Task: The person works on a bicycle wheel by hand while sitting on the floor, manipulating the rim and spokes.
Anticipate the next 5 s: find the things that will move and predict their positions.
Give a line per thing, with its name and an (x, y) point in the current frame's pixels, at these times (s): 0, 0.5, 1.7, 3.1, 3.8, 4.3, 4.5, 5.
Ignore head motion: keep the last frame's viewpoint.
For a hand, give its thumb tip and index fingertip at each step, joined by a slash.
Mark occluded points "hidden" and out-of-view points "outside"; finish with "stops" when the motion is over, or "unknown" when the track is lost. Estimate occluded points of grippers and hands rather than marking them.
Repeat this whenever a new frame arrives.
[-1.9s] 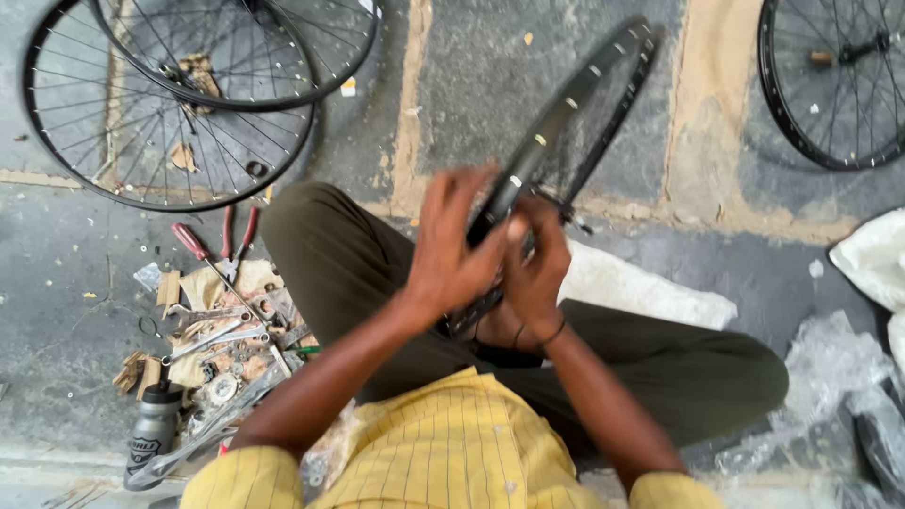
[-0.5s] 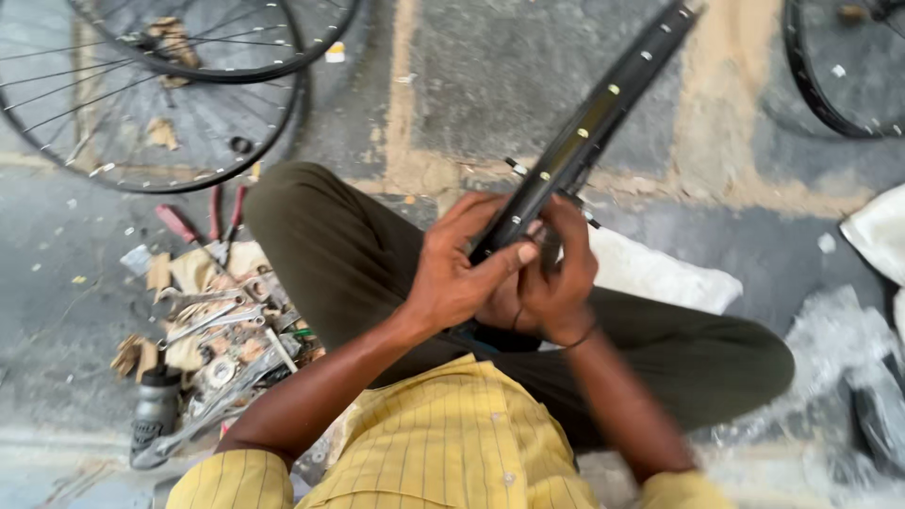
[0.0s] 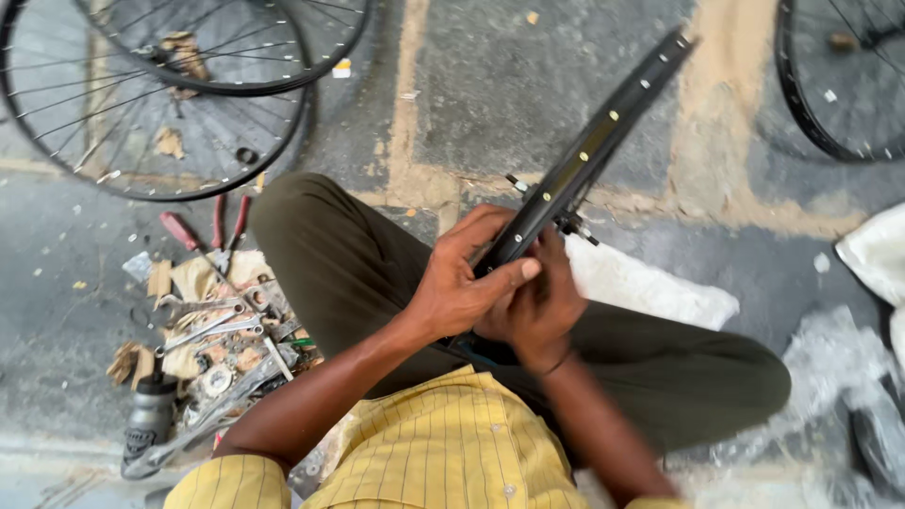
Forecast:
black spoked bicycle wheel: (573, 170) (585, 175) (584, 167) (590, 179) (581, 174) (588, 174) (596, 185) (565, 175)
left hand: (537, 272)/(533, 238) (540, 262)/(523, 211) (526, 263)/(499, 207) (533, 274)/(504, 237) (529, 269)/(497, 224) (541, 274)/(516, 241) (542, 288)/(519, 236) (547, 220)/(526, 188)
right hand: (526, 259)/(539, 231) (509, 269)/(558, 241) (532, 267)/(528, 216) (511, 241)/(547, 226) (517, 249)/(546, 248) (540, 266)/(523, 227) (516, 245)/(547, 230) (555, 244)/(573, 229)

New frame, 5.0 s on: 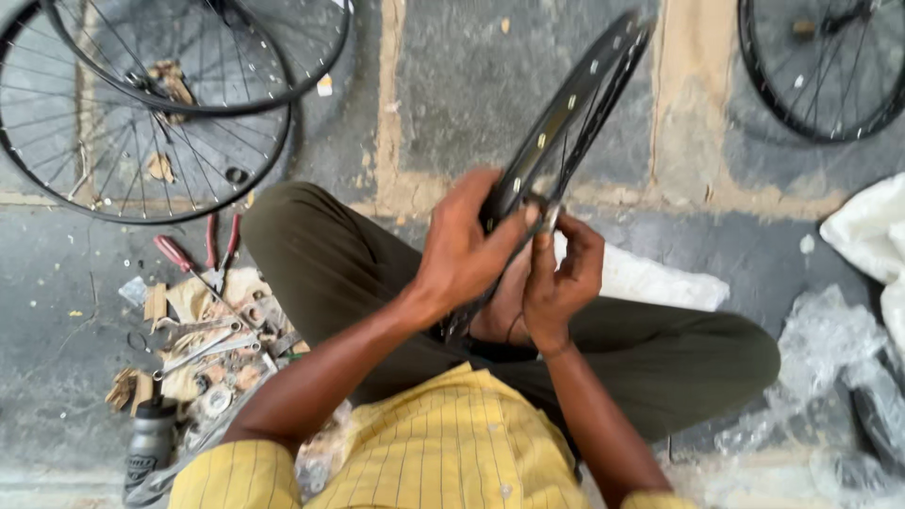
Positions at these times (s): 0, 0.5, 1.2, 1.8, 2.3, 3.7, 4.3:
black spoked bicycle wheel: (552, 167) (571, 163) (579, 167) (581, 165) (568, 159) stops
left hand: (534, 211)/(512, 181) (517, 259)/(489, 237) (519, 263)/(503, 231) (522, 256)/(501, 217) (521, 256)/(493, 218) (516, 236)/(489, 195) (519, 229)/(493, 188)
right hand: (545, 236)/(563, 220) (503, 235)/(521, 216) (487, 285)/(522, 251) (503, 270)/(536, 232) (501, 260)/(535, 240) (531, 229)/(519, 195) (514, 235)/(537, 205)

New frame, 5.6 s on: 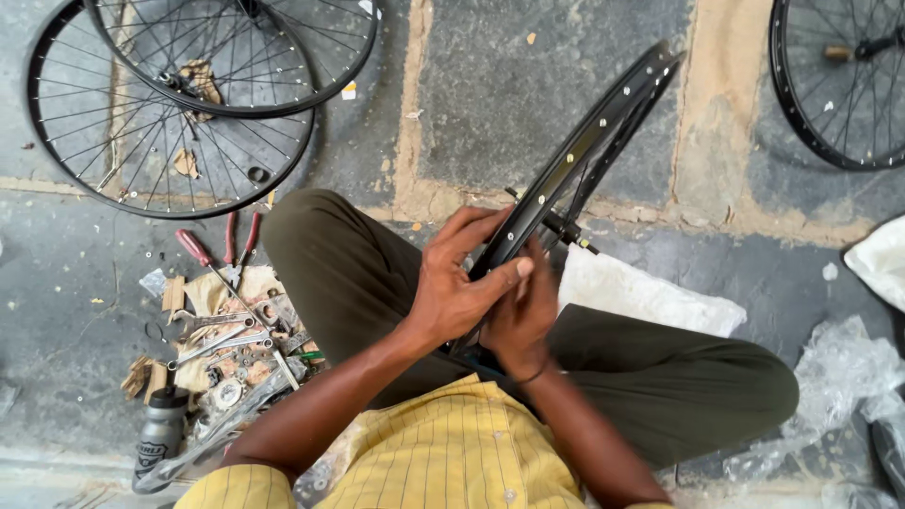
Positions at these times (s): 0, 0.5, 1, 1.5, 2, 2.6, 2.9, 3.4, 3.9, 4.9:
black spoked bicycle wheel: (563, 189) (567, 171) (552, 179) (564, 165) (564, 172) (560, 177) (569, 165) (573, 173) (561, 181) (563, 173)
left hand: (525, 267)/(511, 211) (526, 262)/(492, 210) (545, 221)/(514, 165) (523, 260)/(498, 233) (518, 251)/(496, 221) (528, 276)/(524, 238) (519, 252)/(495, 211) (533, 263)/(508, 242) (532, 285)/(526, 239) (527, 268)/(506, 227)
right hand: (511, 261)/(535, 227) (511, 225)/(541, 221) (544, 226)/(559, 212) (512, 244)/(520, 215) (512, 252)/(535, 240) (525, 260)/(535, 221) (502, 260)/(533, 238) (536, 250)/(546, 209) (534, 261)/(548, 220) (528, 267)/(518, 213)

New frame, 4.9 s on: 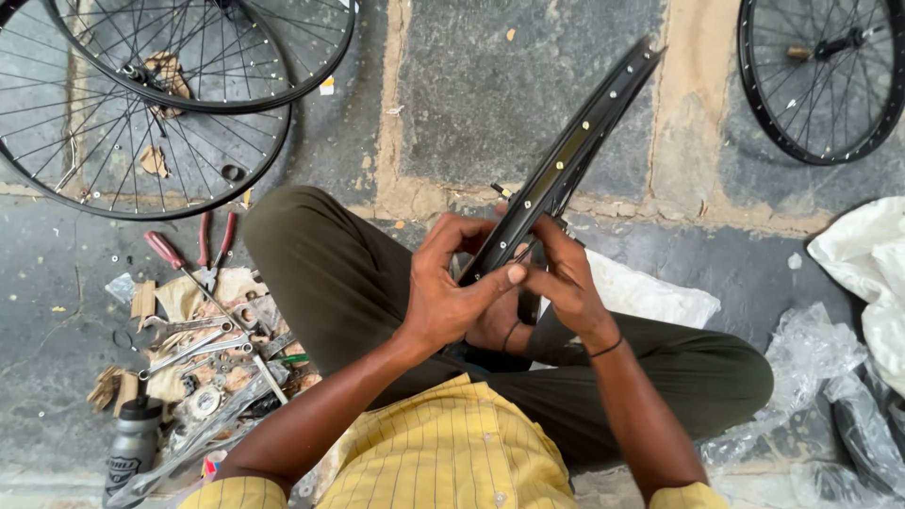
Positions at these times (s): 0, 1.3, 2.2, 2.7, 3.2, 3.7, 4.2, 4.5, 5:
left hand: (519, 269)/(498, 228) (512, 273)/(482, 235) (514, 272)/(491, 229) (518, 284)/(499, 226) (519, 283)/(485, 238) (534, 257)/(521, 215) (514, 267)/(485, 236) (519, 275)/(500, 234) (511, 280)/(499, 241)
right hand: (519, 268)/(509, 214) (509, 269)/(484, 223) (496, 249)/(510, 210) (518, 266)/(515, 223) (520, 259)/(528, 245) (535, 252)/(548, 229) (519, 270)/(530, 234) (515, 275)/(530, 231) (522, 261)/(526, 206)

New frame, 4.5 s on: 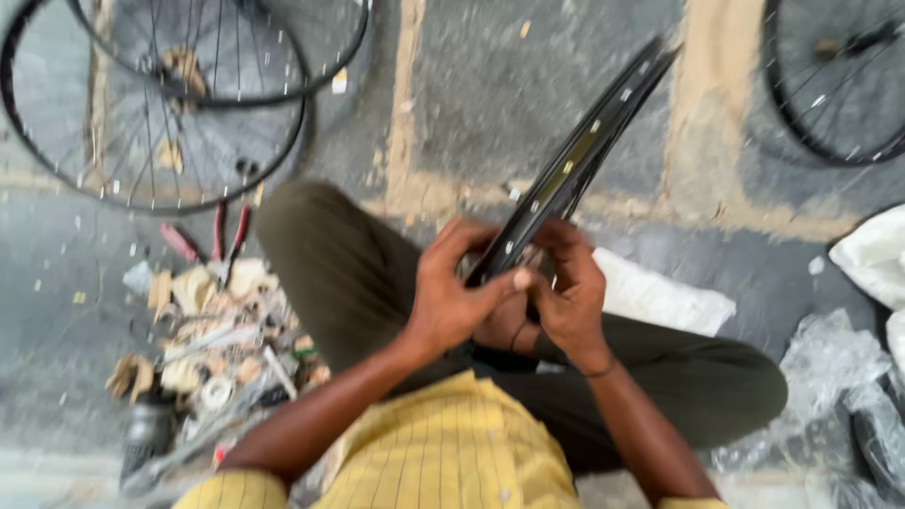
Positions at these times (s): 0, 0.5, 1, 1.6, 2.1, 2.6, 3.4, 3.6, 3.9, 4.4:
black spoked bicycle wheel: (563, 175) (561, 173) (564, 175) (570, 169) (581, 178) (578, 179) (570, 186) (570, 179) (568, 188) (563, 198)
left hand: (531, 275)/(512, 233) (522, 279)/(511, 240) (522, 268)/(493, 229) (530, 265)/(497, 228) (547, 272)/(520, 233) (544, 279)/(528, 228) (546, 236)/(524, 203) (533, 261)/(518, 217) (532, 254)/(505, 220) (526, 263)/(519, 207)
right hand: (527, 274)/(543, 230) (534, 260)/(540, 205) (496, 241)/(527, 225) (510, 243)/(542, 239) (528, 244)/(557, 213) (547, 264)/(535, 221) (553, 239)/(558, 223) (530, 226)/(539, 202) (526, 247)/(517, 199) (524, 251)/(532, 225)

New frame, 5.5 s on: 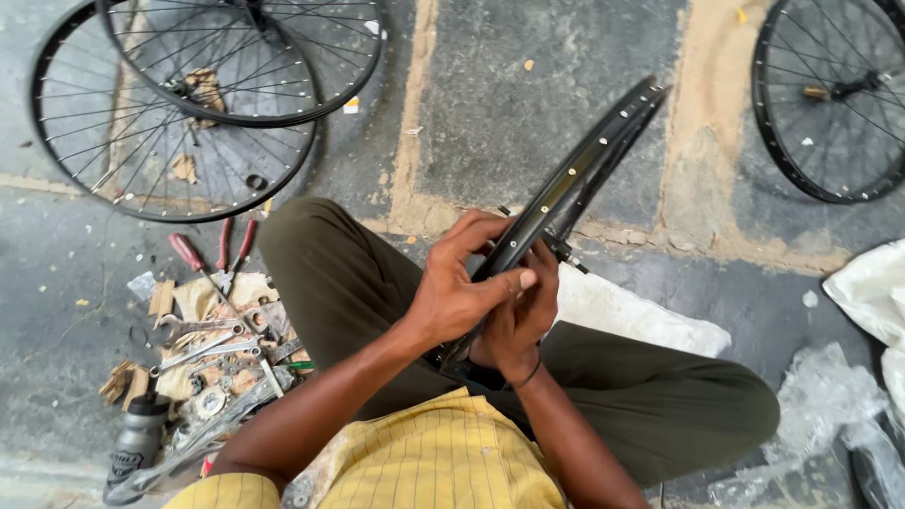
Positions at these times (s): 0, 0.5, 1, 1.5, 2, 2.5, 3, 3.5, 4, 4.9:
black spoked bicycle wheel: (554, 212) (555, 203) (561, 198) (563, 202) (552, 192) (553, 209) (558, 192) (564, 200) stops
left hand: (530, 283)/(523, 230) (504, 291)/(496, 231) (526, 287)/(500, 227) (531, 279)/(514, 240) (526, 284)/(518, 241) (529, 288)/(529, 245) (522, 272)/(481, 224) (532, 288)/(504, 232) (534, 292)/(520, 247) (551, 250)/(528, 214)
right hand: (511, 280)/(525, 254) (527, 256)/(546, 236) (520, 256)/(546, 248) (520, 256)/(543, 245) (527, 272)/(516, 230) (512, 285)/(540, 255) (526, 252)/(529, 211) (551, 260)/(556, 243) (522, 274)/(525, 222) (541, 253)/(543, 240)

